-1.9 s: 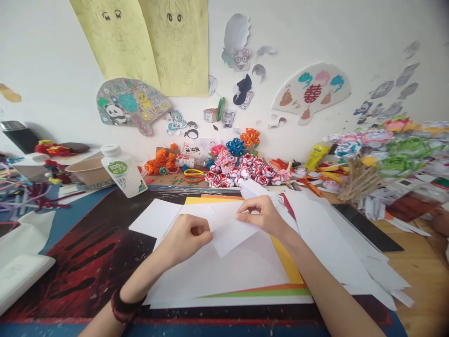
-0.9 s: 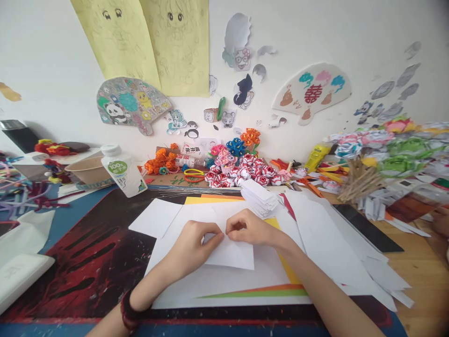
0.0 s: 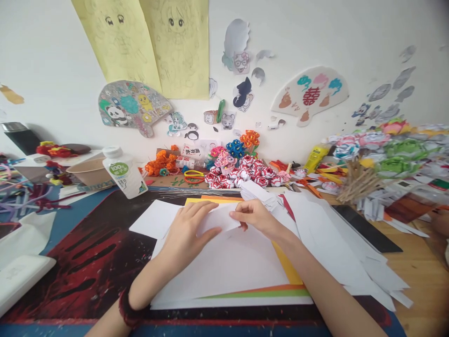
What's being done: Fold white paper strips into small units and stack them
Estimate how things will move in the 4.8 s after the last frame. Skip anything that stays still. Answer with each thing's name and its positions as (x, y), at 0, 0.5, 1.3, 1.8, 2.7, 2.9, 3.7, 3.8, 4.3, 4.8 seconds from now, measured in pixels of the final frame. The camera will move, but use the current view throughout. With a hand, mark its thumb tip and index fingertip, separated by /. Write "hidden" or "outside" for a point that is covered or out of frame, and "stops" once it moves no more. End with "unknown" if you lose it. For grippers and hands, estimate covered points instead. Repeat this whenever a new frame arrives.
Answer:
white paper piece: (220, 218) (222, 219) (221, 221) (223, 218) (223, 241) (219, 252) (224, 263) (223, 264) (221, 261) (223, 240)
left hand: (217, 226)/(218, 207) (221, 227)/(223, 217) (217, 220)/(219, 226) (220, 226)/(217, 232) (219, 219)/(217, 221) (221, 222)/(218, 225) (223, 227)/(221, 234) (223, 228)/(221, 235) (219, 223)/(218, 228) (215, 217)/(213, 217)
right hand: (231, 214)/(237, 221) (230, 217)/(226, 208) (223, 220)/(221, 208) (216, 227)/(213, 217) (227, 219)/(224, 223) (226, 224)/(223, 229) (225, 230)/(222, 235) (224, 231)/(222, 236) (224, 224)/(223, 229) (231, 218)/(227, 217)

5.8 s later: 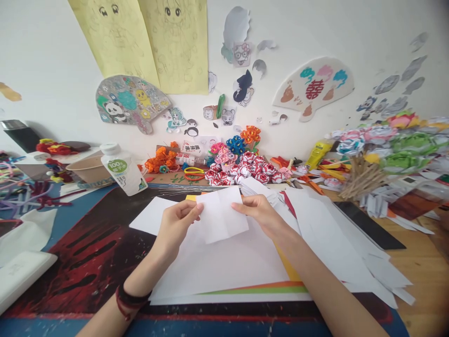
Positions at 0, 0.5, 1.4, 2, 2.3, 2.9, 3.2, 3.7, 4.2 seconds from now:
white paper piece: (222, 214) (222, 218) (223, 214) (224, 201) (230, 198) (240, 190) (225, 203) (219, 208) (215, 207)
narrow white paper strip: hidden hidden hidden hidden (208, 198) (194, 189) (213, 204) (219, 208) (215, 207)
left hand: (205, 206)/(204, 214) (206, 207)/(203, 214) (205, 206)/(200, 220) (205, 204)/(206, 212) (205, 205)/(204, 211) (195, 199)/(193, 204) (210, 211)/(207, 220) stops
right hand: (234, 206)/(229, 208) (233, 205)/(230, 208) (236, 203)/(231, 208) (238, 197)/(246, 213) (233, 206)/(237, 215) (238, 200)/(243, 208) (226, 213)/(233, 222) (225, 216)/(231, 228) (223, 218)/(229, 226)

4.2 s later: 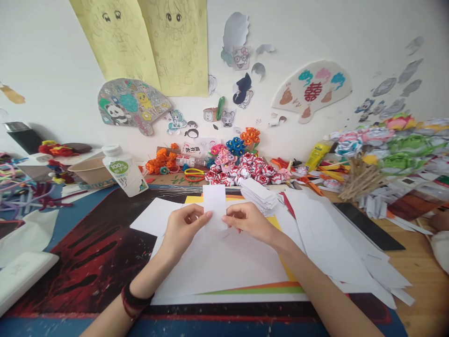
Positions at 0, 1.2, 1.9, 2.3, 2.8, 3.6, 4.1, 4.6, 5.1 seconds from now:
white paper piece: (215, 208) (229, 203) (221, 215) (261, 179) (259, 186) (255, 187) stops
narrow white paper strip: (215, 208) (227, 203) (220, 215) (260, 179) (258, 186) hidden hidden hidden hidden
white paper piece: hidden hidden hidden hidden hidden (213, 216) (211, 215) (213, 225) (212, 226)
left hand: (213, 213)/(206, 220) (208, 207)/(211, 212) (204, 209)/(204, 213) (196, 207)/(198, 204) (195, 211)/(197, 209) (209, 232)/(212, 214) (215, 215)/(212, 202) (214, 213)/(216, 213) (215, 214)/(215, 218)
right hand: (223, 218)/(229, 227) (245, 191)/(248, 204) (233, 214)/(239, 218) (269, 185)/(271, 187) (267, 190)/(269, 197) (238, 202)/(242, 215) (219, 214)/(218, 212) (220, 214)/(222, 216) (221, 217)/(223, 218)

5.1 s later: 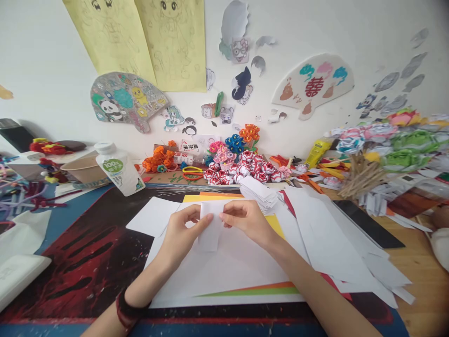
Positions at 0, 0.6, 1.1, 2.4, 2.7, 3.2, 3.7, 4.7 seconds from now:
white paper piece: (210, 227) (211, 228) (212, 231) (217, 240) (217, 234) (218, 229) (224, 218) (226, 225)
left hand: (213, 214)/(213, 218) (214, 214)/(213, 221) (214, 215)/(214, 219) (206, 210)/(205, 228) (210, 212)/(203, 232) (212, 214)/(204, 234) (215, 217)/(211, 234) (212, 220)/(215, 229)
right hand: (219, 217)/(222, 218) (222, 212)/(222, 222) (222, 214)/(222, 221) (225, 216)/(224, 223) (226, 212)/(227, 220) (229, 207)/(229, 213) (235, 199)/(234, 204) (228, 207)/(238, 219)

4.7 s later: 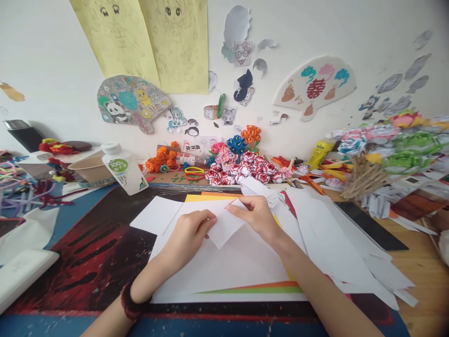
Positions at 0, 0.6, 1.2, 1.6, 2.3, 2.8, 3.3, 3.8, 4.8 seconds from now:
white paper piece: (227, 224) (222, 239) (226, 226) (227, 221) (227, 223) (227, 239) (213, 213) (216, 217) (226, 208)
left hand: (213, 219)/(216, 228) (214, 224)/(213, 236) (210, 226)/(208, 236) (206, 225)/(207, 235) (215, 219)/(214, 230) (213, 225)/(214, 233) (202, 207)/(205, 213) (215, 215)/(215, 215) (212, 207)/(212, 215)
right hand: (229, 206)/(238, 218) (220, 218)/(223, 225) (230, 209)/(229, 212) (236, 203)/(235, 204) (227, 217)/(226, 219) (232, 229)/(230, 234) (232, 210)/(227, 205) (222, 213)/(215, 214) (234, 197)/(231, 200)

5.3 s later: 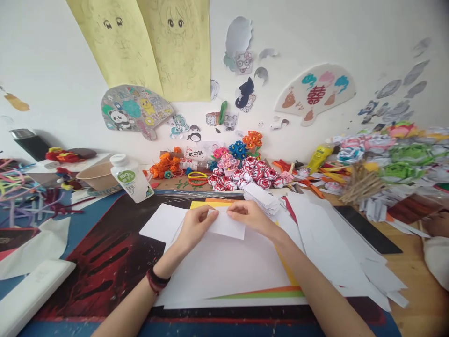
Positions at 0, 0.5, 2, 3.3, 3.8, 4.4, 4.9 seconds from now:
white paper piece: (227, 223) (228, 228) (220, 220) (228, 229) (225, 250) (231, 226) (233, 241)
left hand: (219, 211)/(218, 219) (218, 216)/(219, 222) (206, 210)/(208, 213) (220, 223)/(225, 227) (220, 232)/(220, 242) (214, 213)/(220, 222) (221, 227)/(224, 233)
right hand: (229, 213)/(228, 215) (238, 224)/(239, 226) (233, 221)/(240, 227) (228, 219)/(228, 218) (226, 226)/(229, 229) (238, 211)/(241, 213) (231, 229)/(229, 232)

